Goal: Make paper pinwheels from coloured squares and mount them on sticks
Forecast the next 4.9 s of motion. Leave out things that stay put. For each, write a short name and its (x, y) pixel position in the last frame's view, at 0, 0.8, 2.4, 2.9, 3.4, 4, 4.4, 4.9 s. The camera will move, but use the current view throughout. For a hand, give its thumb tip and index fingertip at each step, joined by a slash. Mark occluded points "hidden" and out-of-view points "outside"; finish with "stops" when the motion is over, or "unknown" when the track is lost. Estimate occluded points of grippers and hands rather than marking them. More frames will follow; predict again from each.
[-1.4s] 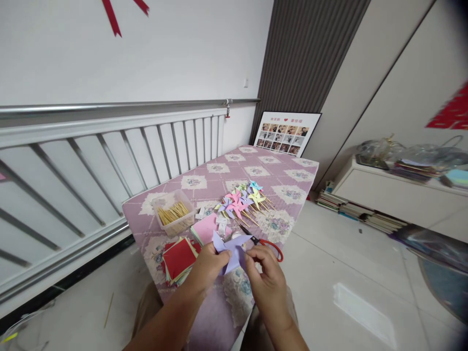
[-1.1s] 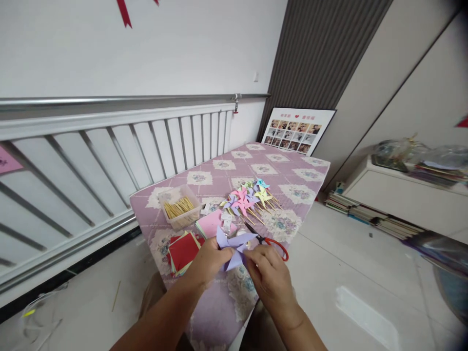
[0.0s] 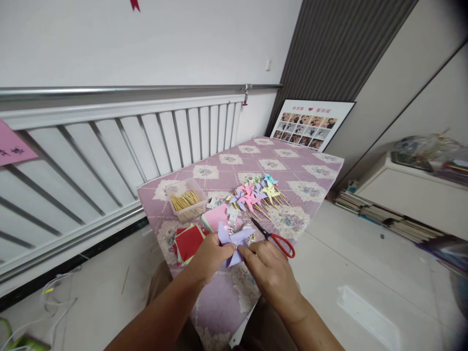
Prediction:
right hand: (247, 255)/(236, 248) (251, 253)/(253, 253) (254, 239)/(256, 242) (255, 244)/(254, 246) (249, 255)/(239, 248) (247, 256)/(237, 248) (245, 255)/(233, 247) (242, 254)/(231, 248)

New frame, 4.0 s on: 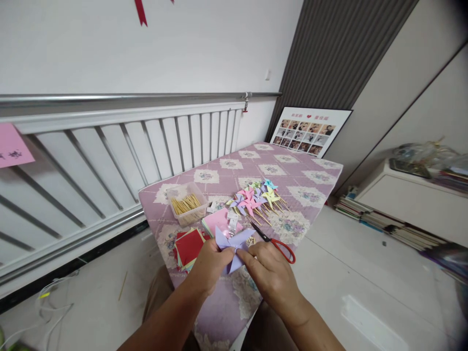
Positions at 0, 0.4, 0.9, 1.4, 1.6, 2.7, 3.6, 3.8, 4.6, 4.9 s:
lavender paper pinwheel: (235, 246) (234, 244) (232, 245) (232, 249) (230, 251) (215, 286) (211, 285) (211, 285) (211, 273) (212, 268)
left hand: (236, 250)/(238, 250) (236, 248)/(238, 246) (237, 249)/(237, 246) (233, 251)/(233, 247) (232, 253)/(234, 250) (215, 287)/(215, 286) (211, 285)/(210, 285) (212, 285)/(211, 285) unknown
right hand: (247, 259)/(236, 251) (245, 258)/(233, 250) (241, 257)/(231, 251) (248, 245)/(249, 239) (236, 250)/(238, 255) (222, 283)/(218, 285) (222, 243)/(224, 238) (222, 239)/(223, 236) (250, 274)/(246, 275) (243, 274)/(240, 278)

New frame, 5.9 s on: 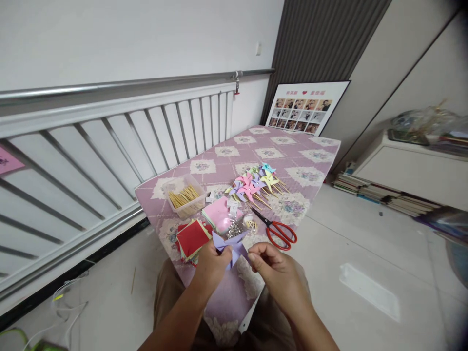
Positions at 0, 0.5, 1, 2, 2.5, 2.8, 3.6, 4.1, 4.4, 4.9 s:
lavender paper pinwheel: (231, 247) (239, 249) (239, 249) (239, 252) (239, 251) (239, 254) (241, 259) (239, 262) (239, 263) (235, 266)
left hand: (230, 247)/(231, 247) (239, 251)/(241, 254) (241, 252)/(243, 254) (240, 254)/(241, 257) (240, 255)/(240, 259) (239, 257)/(239, 260) (237, 259)/(238, 257) (234, 261)/(236, 259) (231, 264)/(235, 262) (228, 269)/(231, 263)
right hand: (249, 253)/(251, 259) (249, 254)/(244, 260) (249, 256)/(246, 260) (249, 257)/(248, 266) (248, 258)/(248, 267) (249, 258)/(250, 270) (248, 261)/(254, 253) (242, 264)/(244, 267) (242, 266)/(246, 270) (239, 269)/(239, 270)

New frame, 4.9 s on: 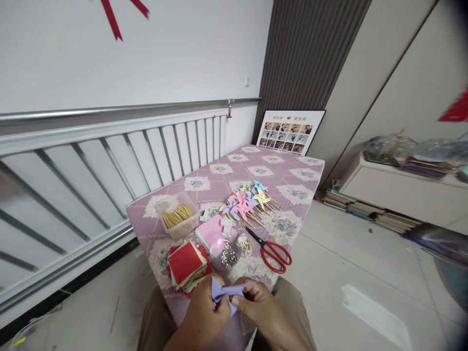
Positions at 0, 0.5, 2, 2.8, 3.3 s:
left hand: (220, 296)/(223, 290) (220, 297)/(223, 290) (220, 297)/(224, 293) (227, 287)/(228, 289) (228, 287)/(228, 287)
right hand: (230, 296)/(230, 298) (230, 297)/(229, 296) (231, 296)/(232, 300) (231, 287)/(230, 288) (231, 284)/(232, 289)

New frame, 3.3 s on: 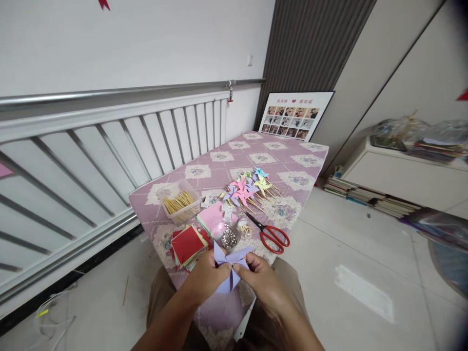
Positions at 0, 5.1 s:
right hand: (232, 263)/(233, 267) (181, 196)/(181, 198)

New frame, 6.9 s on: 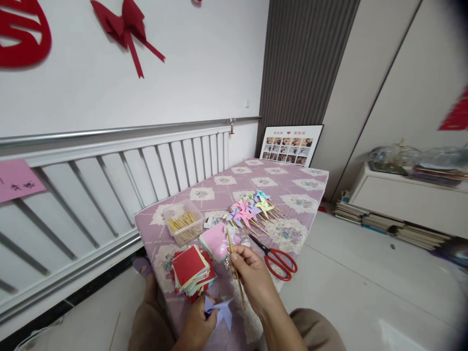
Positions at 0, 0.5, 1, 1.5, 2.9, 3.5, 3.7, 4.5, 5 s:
lavender paper pinwheel: (219, 309) (219, 310) (218, 311) (217, 312) (219, 311) (203, 263) (202, 247) (197, 271) (194, 276)
wooden stick: (236, 268) (239, 264) (249, 267) (248, 266) (243, 257) (243, 257) (241, 262) (222, 277) (216, 279)
left hand: (213, 310)/(215, 308) (212, 309)/(214, 308) (212, 310)/(213, 308) (212, 310)/(212, 308) (213, 310)/(213, 308) (203, 264)/(204, 265) (204, 249)/(203, 250) (193, 256)/(196, 264) (187, 261)/(192, 266)
right hand: (229, 252)/(228, 255) (234, 248)/(233, 251) (244, 247)/(242, 245) (244, 250)/(241, 247) (241, 252)/(236, 250) (242, 258)/(239, 263) (238, 261)/(233, 256) (220, 277)/(214, 282) (216, 281)/(211, 285)

